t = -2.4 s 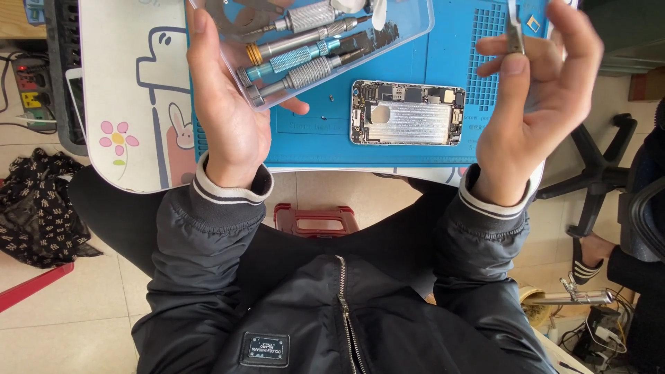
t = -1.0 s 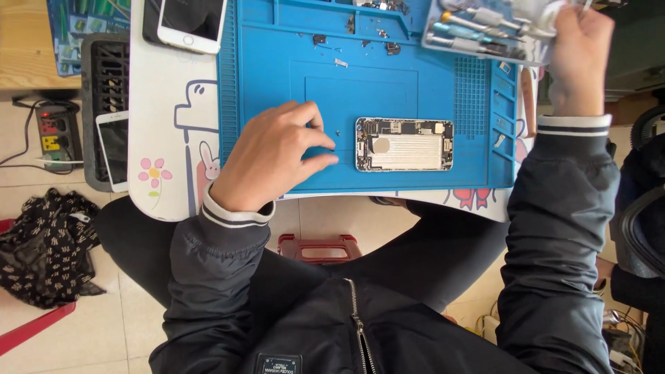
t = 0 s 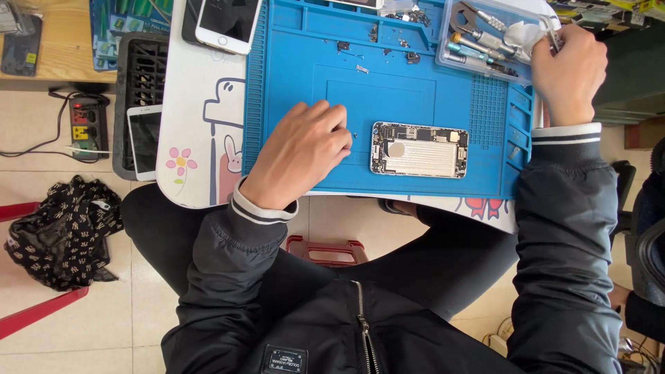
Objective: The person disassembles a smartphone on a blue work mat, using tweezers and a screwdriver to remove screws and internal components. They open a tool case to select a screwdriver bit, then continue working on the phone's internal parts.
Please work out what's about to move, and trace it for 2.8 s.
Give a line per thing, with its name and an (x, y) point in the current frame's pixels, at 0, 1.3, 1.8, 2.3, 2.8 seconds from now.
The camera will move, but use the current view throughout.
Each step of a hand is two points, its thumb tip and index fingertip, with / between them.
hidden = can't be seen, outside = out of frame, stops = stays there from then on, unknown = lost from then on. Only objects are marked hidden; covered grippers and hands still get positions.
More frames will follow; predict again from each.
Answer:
clear plastic tool case with screwdrivers: (497, 39) (487, 64) stops
metal tweezers: (552, 36) (484, 142) stops
left hand: (346, 146)/(336, 149) (330, 144)/(339, 152) (332, 149)/(326, 150) (324, 123)/(314, 127) (310, 103)/(320, 100)
right hand: (545, 37)/(550, 58) (483, 138)/(482, 133) (483, 141)/(480, 135) (479, 142)/(478, 136) (478, 143)/(477, 136)

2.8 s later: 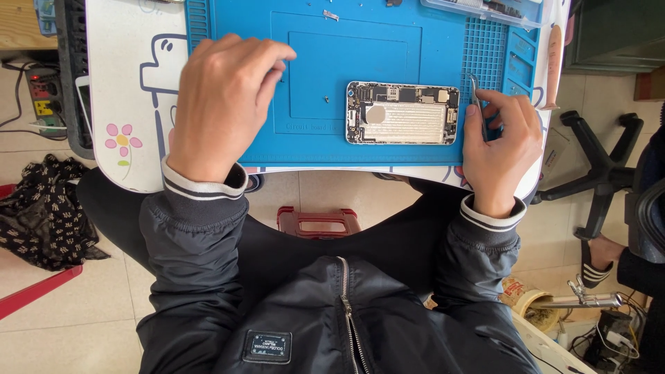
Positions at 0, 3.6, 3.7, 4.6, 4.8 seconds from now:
white smartphone with black screen: hidden hidden (102, 59) (431, 146) (434, 156)
right hand: (477, 105)/(476, 97) (482, 109)/(481, 97) (483, 109)/(481, 99) (408, 151)/(412, 126) (425, 165)/(413, 130)

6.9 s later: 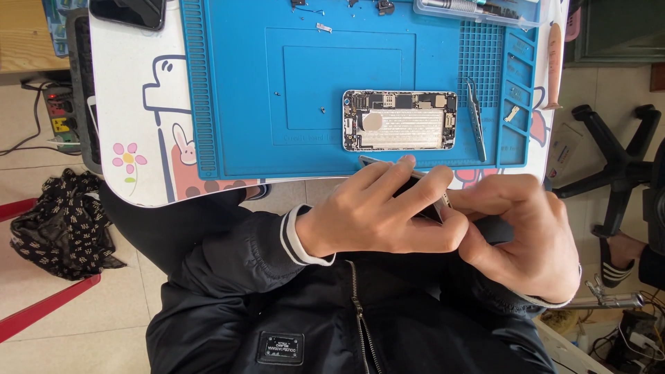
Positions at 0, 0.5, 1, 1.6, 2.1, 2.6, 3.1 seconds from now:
white smartphone with black screen: (412, 189) (413, 190) (406, 190) (405, 189) (407, 184) (398, 181) (395, 180)
left hand: (434, 185)/(442, 214) (445, 188)/(449, 217) (434, 190)/(436, 220) (432, 193)/(438, 219) (432, 189)/(437, 211) (412, 186)/(429, 208) (406, 179)/(417, 203)
right hand: (454, 227)/(473, 192) (465, 231)/(494, 214) (452, 222)/(475, 210) (453, 223)/(473, 216) (447, 217)/(471, 211) (441, 217)/(466, 236) (430, 207)/(460, 236)

